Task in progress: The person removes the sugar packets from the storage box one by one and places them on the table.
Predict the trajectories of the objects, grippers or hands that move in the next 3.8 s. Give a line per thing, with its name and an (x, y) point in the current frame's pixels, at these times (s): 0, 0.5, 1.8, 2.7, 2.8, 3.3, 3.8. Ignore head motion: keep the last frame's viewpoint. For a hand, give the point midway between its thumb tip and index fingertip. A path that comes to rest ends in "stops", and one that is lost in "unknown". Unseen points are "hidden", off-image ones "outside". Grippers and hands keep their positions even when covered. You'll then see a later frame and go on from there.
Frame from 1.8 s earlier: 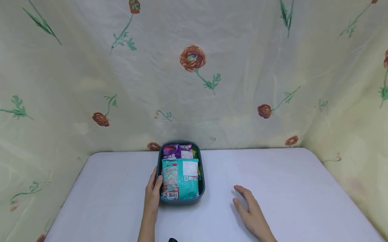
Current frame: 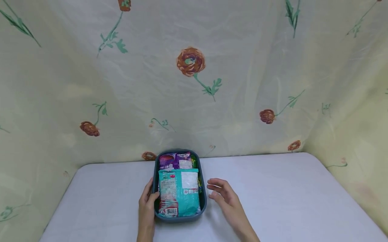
right hand: (217, 181) (210, 182) (194, 177) (193, 180) (193, 180) (193, 180) (198, 173)

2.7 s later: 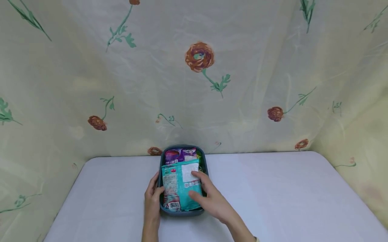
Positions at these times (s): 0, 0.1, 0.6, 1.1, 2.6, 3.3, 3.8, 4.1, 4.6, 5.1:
teal candy packet: (182, 186) (182, 185) (182, 184) (186, 181) (207, 168) (214, 165) (221, 164) (224, 164) (229, 164) (232, 166)
right hand: (198, 176) (199, 176) (198, 176) (204, 169) (227, 159) (232, 157) (239, 155) (241, 155) (247, 155) (249, 157)

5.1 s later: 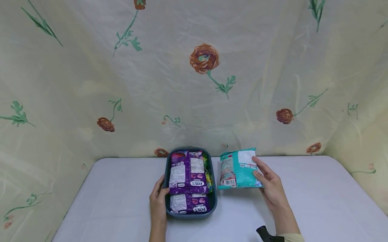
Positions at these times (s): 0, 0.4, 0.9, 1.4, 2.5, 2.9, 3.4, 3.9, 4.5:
teal candy packet: (239, 169) (235, 173) (232, 175) stops
right hand: (256, 161) (251, 164) (248, 166) (249, 166) (250, 168) (253, 166) (254, 162) (242, 162) (233, 162)

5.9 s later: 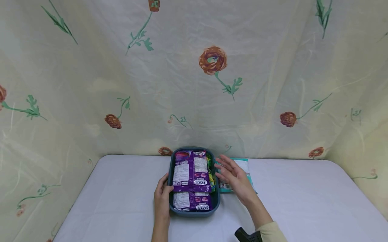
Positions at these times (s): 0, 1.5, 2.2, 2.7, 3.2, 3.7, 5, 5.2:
right hand: (226, 159) (214, 157) (205, 165) (204, 166) (208, 162) stops

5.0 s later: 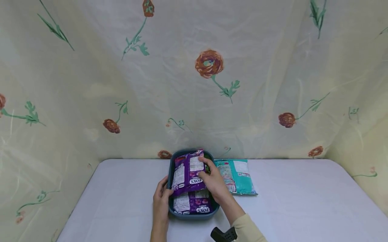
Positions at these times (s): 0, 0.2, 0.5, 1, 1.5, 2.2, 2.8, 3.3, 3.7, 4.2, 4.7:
purple Fox's candy packet: (189, 172) (189, 172) (190, 171) (192, 171) (193, 172) (199, 173) (204, 172) (208, 172) (211, 172) (212, 171) (214, 172)
right hand: (207, 161) (207, 161) (208, 161) (210, 160) (211, 161) (217, 162) (222, 162) (226, 161) (228, 161) (230, 160) (232, 162)

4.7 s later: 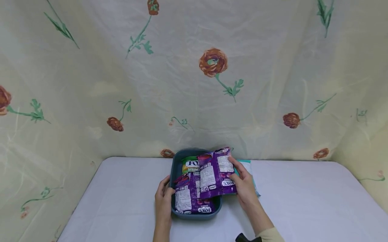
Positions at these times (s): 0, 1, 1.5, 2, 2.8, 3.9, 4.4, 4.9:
purple Fox's candy packet: (216, 173) (218, 177) (222, 175) (227, 173) (235, 171) (253, 169) (264, 171) (272, 176)
right hand: (235, 163) (237, 167) (241, 165) (246, 164) (254, 162) (270, 160) (280, 161) (286, 164)

